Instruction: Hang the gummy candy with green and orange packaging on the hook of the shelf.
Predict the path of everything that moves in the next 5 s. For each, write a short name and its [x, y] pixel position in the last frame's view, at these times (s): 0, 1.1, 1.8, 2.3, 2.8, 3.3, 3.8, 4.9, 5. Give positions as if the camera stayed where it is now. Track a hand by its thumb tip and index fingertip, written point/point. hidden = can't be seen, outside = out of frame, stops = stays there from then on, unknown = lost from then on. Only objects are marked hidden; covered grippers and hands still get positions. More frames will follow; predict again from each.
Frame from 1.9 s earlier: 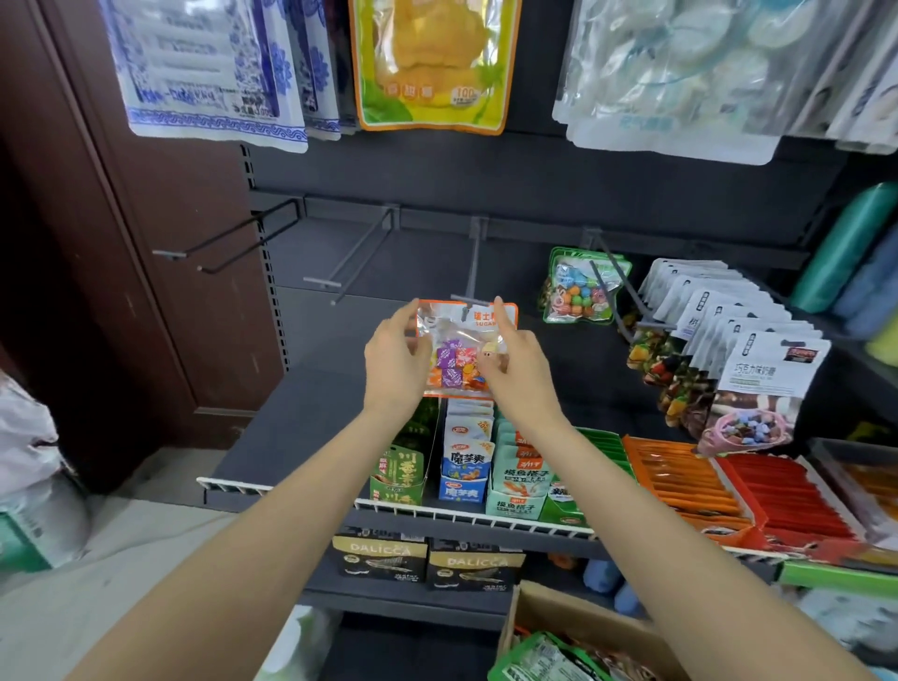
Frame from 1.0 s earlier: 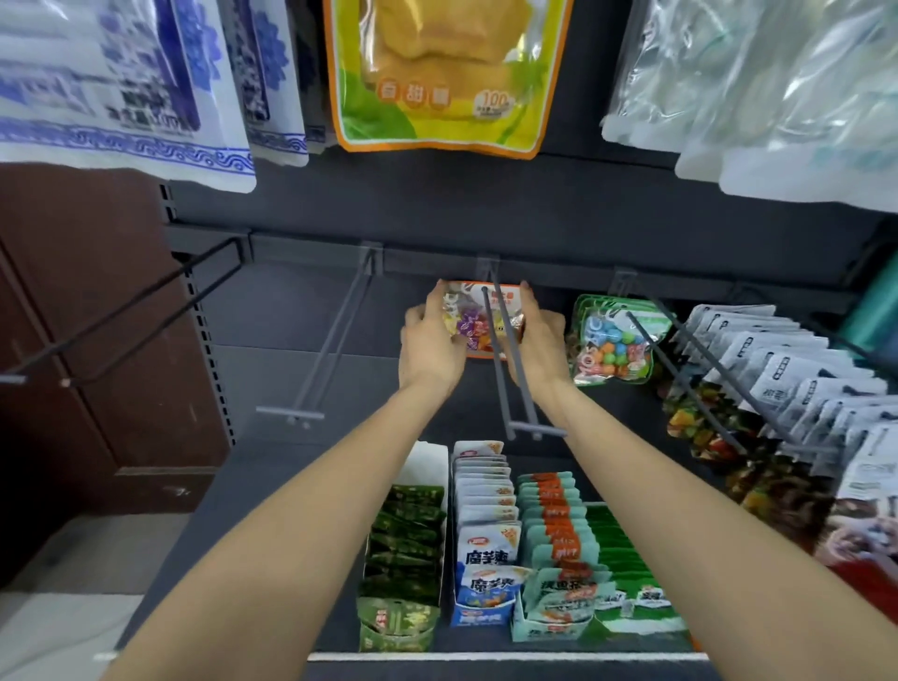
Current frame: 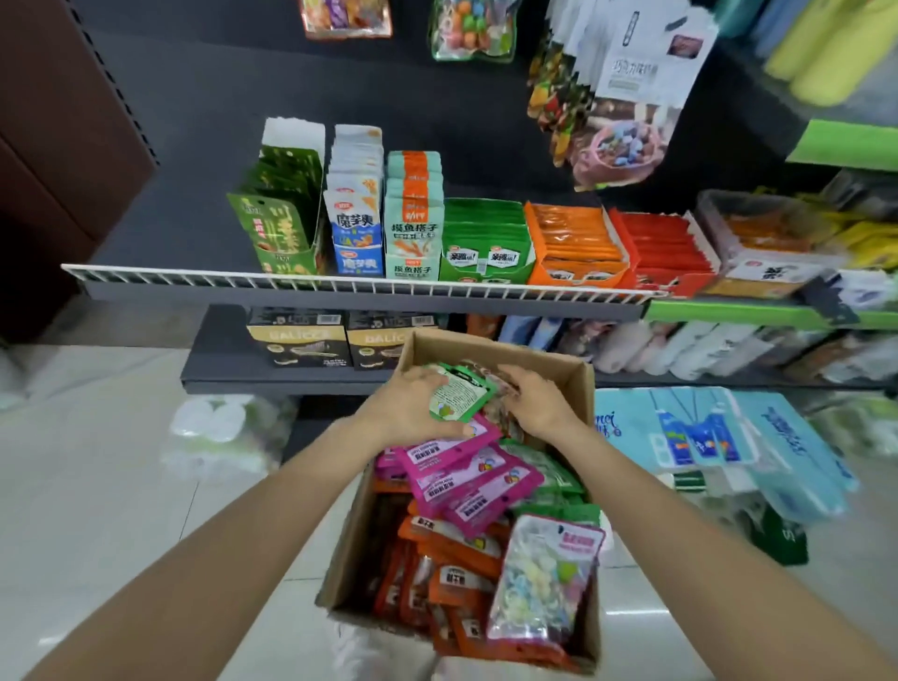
green-edged candy bag: [459, 392] [442, 369] [425, 217] outside outside [497, 8] [497, 30] [489, 14] [487, 3]
orange-edged candy bag: hidden [487, 387] [495, 264] [478, 165] [567, 113] [569, 115] [561, 114] [542, 89] [540, 88]
left hand: [468, 429]/[446, 375] [423, 330]/[424, 334] [429, 149]/[413, 164] [429, 88]/[418, 89] outside/[456, 16] outside outside/[454, 5] outside outside
right hand: [503, 391]/[498, 366] [523, 369]/[514, 376] [515, 178]/[504, 187] [524, 71]/[514, 75] [601, 43]/[587, 55] [600, 34]/[586, 48] [588, 34]/[574, 46] [568, 14]/[555, 29] [565, 15]/[553, 32]

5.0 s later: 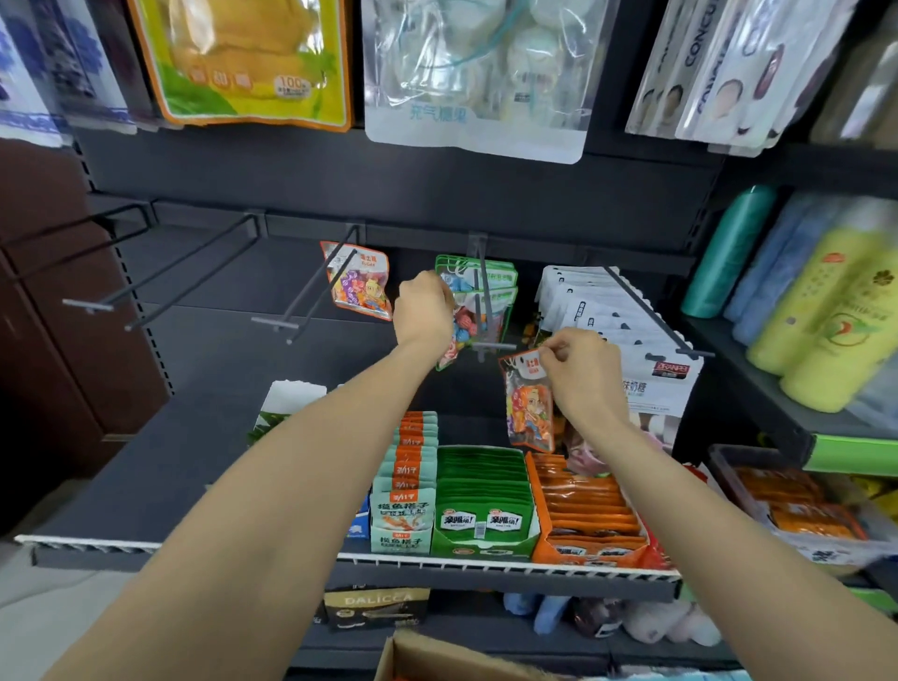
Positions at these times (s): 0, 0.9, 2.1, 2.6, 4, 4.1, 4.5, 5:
orange-edged candy bag: [529, 402] [427, 441] [318, 390] [323, 381] [360, 290] stops
left hand: [428, 297]/[436, 297] [398, 417]/[384, 382] [255, 352]/[245, 305] [263, 339]/[252, 294] [364, 513]/[379, 510] [403, 586]/[417, 585] outside outside
right hand: [547, 345]/[537, 355] [473, 395]/[462, 394] [334, 352]/[335, 319] [341, 341]/[340, 310] [421, 529]/[410, 517] [463, 603]/[450, 594] outside outside

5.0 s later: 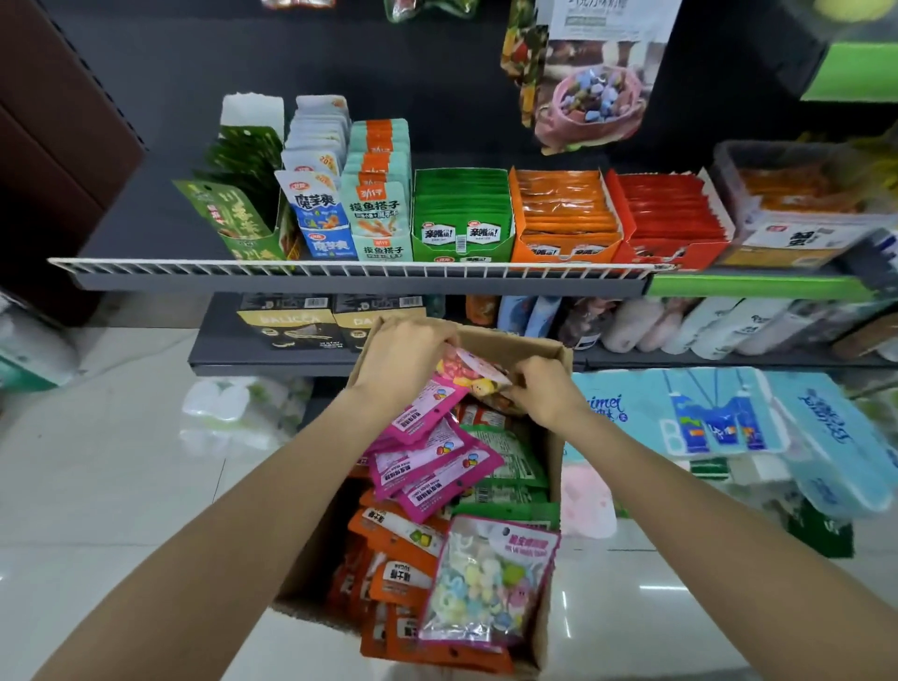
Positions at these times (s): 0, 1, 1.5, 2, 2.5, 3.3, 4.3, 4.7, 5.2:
orange-edged candy bag: [470, 371] [197, 39] [212, 38] [227, 24] outside outside stops
orange-edged candy bag: hidden hidden hidden hidden hidden hidden [492, 307] [463, 306] [289, 198]
orange-edged candy bag: hidden hidden hidden hidden hidden hidden [458, 356] [416, 348] [284, 256]
left hand: [448, 337]/[458, 336] [134, 1]/outside [152, 5]/outside outside outside [466, 333]/[481, 331] [436, 328]/[436, 324] [388, 305]/[398, 299] [255, 190]/[259, 178]
right hand: [510, 386]/[510, 392] outside outside outside outside [521, 351]/[507, 340] [506, 278]/[513, 295] [452, 278]/[451, 292] [270, 173]/[279, 187]

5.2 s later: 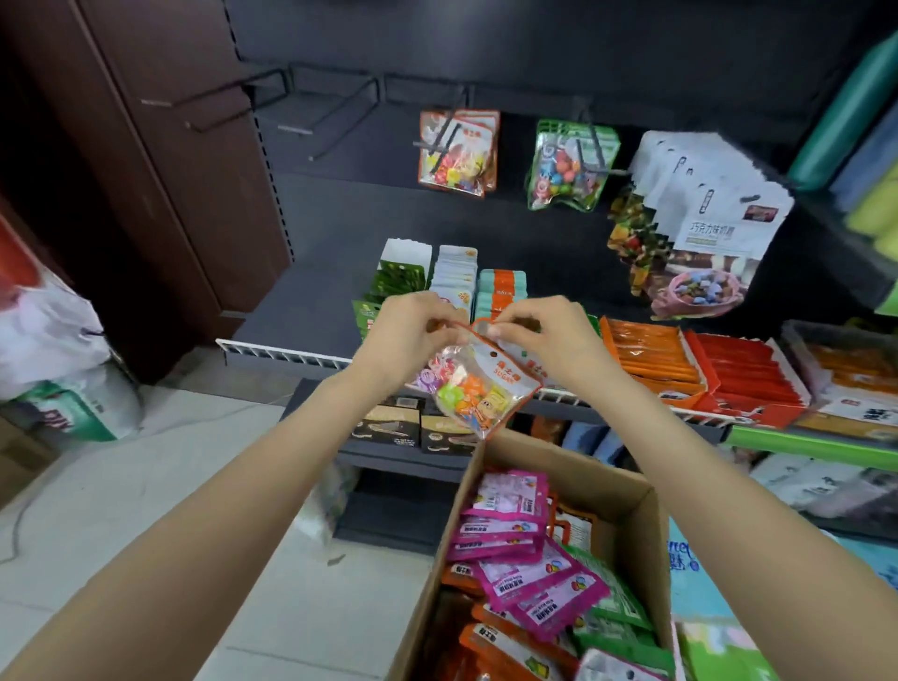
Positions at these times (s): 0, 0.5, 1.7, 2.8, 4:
orange-edged candy bag: [514, 351] [405, 235] [425, 186] [426, 141] [426, 141]
orange-edged candy bag: [474, 383] [365, 279] [372, 203] [394, 233] [347, 221]
left hand: [467, 334]/[466, 324] [362, 235]/[367, 223] [357, 178]/[371, 176] [379, 198]/[386, 192] [335, 182]/[356, 173]
right hand: [486, 326]/[486, 335] [440, 227]/[431, 235] [457, 163]/[459, 161] [439, 202]/[422, 205] [440, 166]/[437, 170]

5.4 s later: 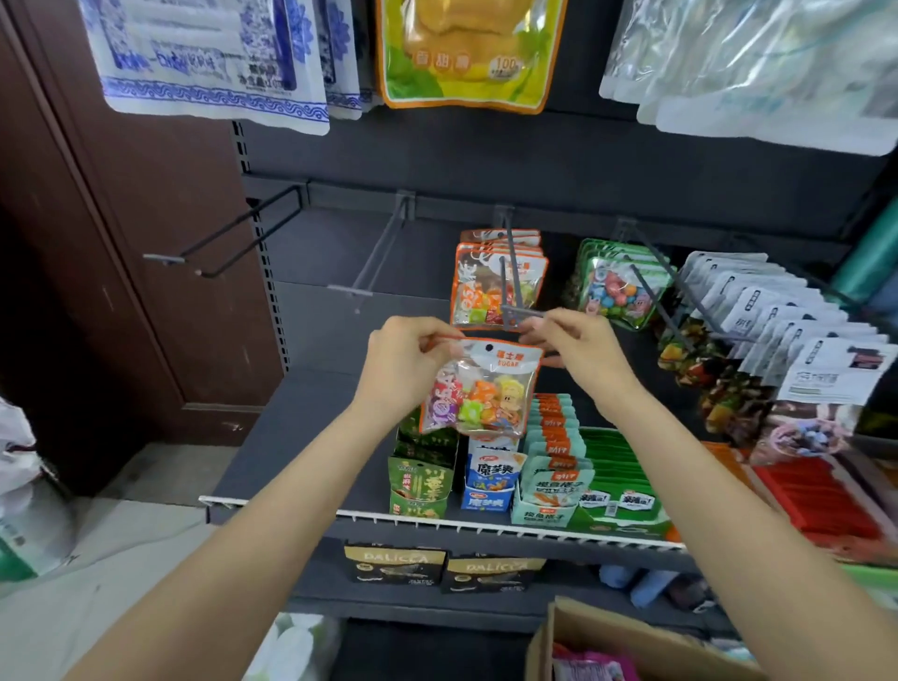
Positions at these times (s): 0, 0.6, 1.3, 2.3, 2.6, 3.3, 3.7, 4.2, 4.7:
orange-edged candy bag: [481, 388] [503, 374] [498, 325] [487, 289] stops
pink-edged candy bag: hidden hidden hidden hidden hidden outside outside outside [758, 663]
pink-edged candy bag: [592, 668] [592, 668] [592, 668] [592, 668] [592, 668] outside outside [592, 600] [602, 470]
left hand: [456, 341]/[463, 336] [474, 326]/[471, 312] [457, 311]/[448, 263] [525, 407]/[524, 387] [606, 594]/[614, 591] outside outside [610, 639]/[609, 663] [654, 537]/[620, 543]
right hand: [534, 319]/[519, 324] [541, 340]/[534, 307] [527, 318]/[532, 271] [565, 418]/[560, 396] [647, 610]/[631, 594] outside outside [695, 622]/[708, 651] [739, 578]/[724, 531]

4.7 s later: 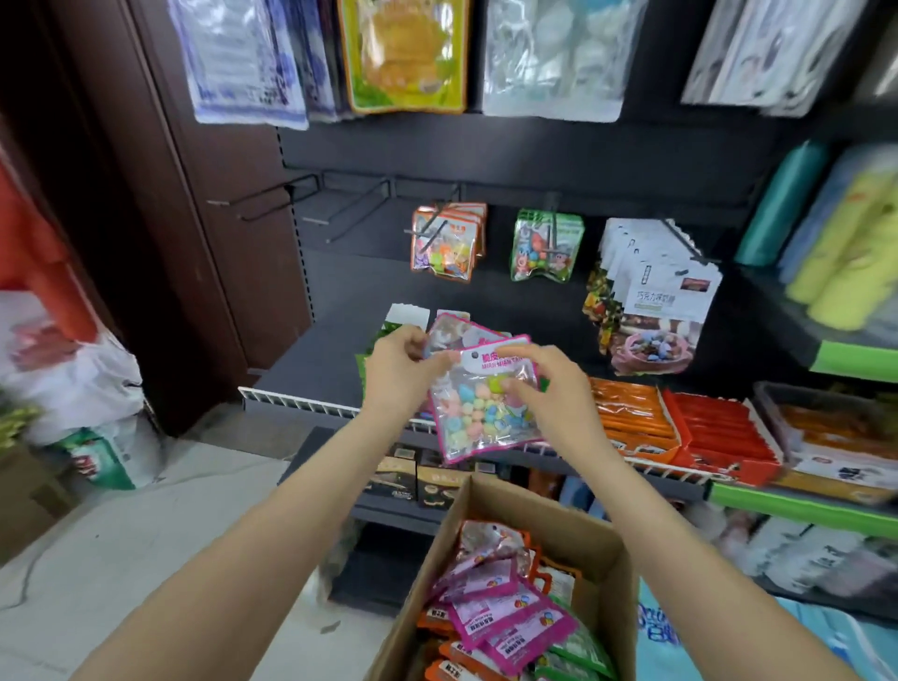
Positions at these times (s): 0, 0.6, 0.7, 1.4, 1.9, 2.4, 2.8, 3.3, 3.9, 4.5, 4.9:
pink-edged candy bag: [484, 400] [535, 313] [536, 310] [538, 291] [539, 249] [531, 231] [531, 231] [531, 231] [531, 231] hidden hidden
pink-edged candy bag: [456, 334] [450, 291] [452, 292] [471, 284] [485, 273] [511, 311] [532, 310] [537, 302] [543, 273] [541, 244] [534, 252]
left hand: [455, 350]/[438, 355] [428, 268]/[432, 249] [432, 268]/[435, 252] [460, 258]/[454, 250] [473, 256]/[465, 252] [502, 293]/[495, 290] [518, 298]/[519, 268] [517, 295]/[520, 258] [523, 281]/[525, 238] [523, 261]/[524, 221] [505, 320]/[511, 315]
right hand: [503, 375]/[494, 346] [565, 306]/[570, 272] [565, 301]/[573, 270] [564, 286]/[575, 257] [549, 244]/[564, 226] [556, 287]/[547, 283] [568, 290]/[563, 268] [570, 282]/[568, 263] [556, 275]/[564, 241] [552, 238]/[575, 219] [537, 330]/[529, 321]

